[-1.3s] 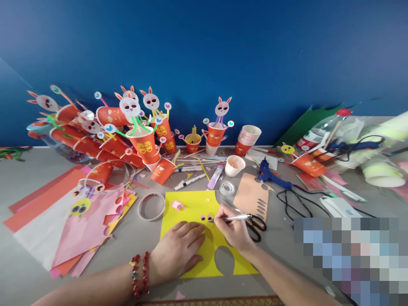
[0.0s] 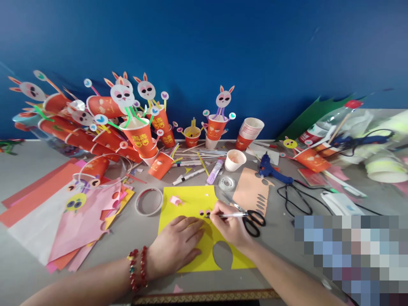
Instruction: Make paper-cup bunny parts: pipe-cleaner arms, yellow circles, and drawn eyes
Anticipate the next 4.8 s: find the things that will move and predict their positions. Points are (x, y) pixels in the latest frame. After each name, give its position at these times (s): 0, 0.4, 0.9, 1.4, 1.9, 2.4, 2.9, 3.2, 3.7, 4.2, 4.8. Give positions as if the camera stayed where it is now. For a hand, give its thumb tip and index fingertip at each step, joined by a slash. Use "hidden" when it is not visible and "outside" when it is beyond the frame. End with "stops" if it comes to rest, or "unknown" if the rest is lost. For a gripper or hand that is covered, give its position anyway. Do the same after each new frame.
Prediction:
black-tipped pen with a silver-white barrel: (231, 215) (231, 215) (231, 215) (231, 215) (232, 215) (233, 214) (234, 213) (234, 213) (234, 214) (235, 213) (249, 207)
right hand: (213, 213)/(219, 221) (213, 213)/(218, 221) (213, 213)/(218, 220) (213, 214)/(219, 222) (214, 214)/(220, 222) (215, 212)/(219, 221) (216, 211)/(220, 220) (215, 211)/(219, 219) (216, 212)/(220, 220) (218, 209)/(221, 216) (233, 198)/(231, 197)

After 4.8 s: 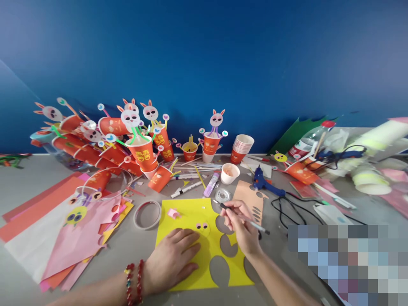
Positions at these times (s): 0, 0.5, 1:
black-tipped pen with a silver-white barrel: (242, 218) (254, 207) (267, 203)
left hand: (197, 263)/(203, 248) (189, 231)/(193, 223) (195, 184)/(195, 186)
right hand: (227, 209)/(225, 209) (244, 199)/(243, 203) (268, 194)/(258, 198)

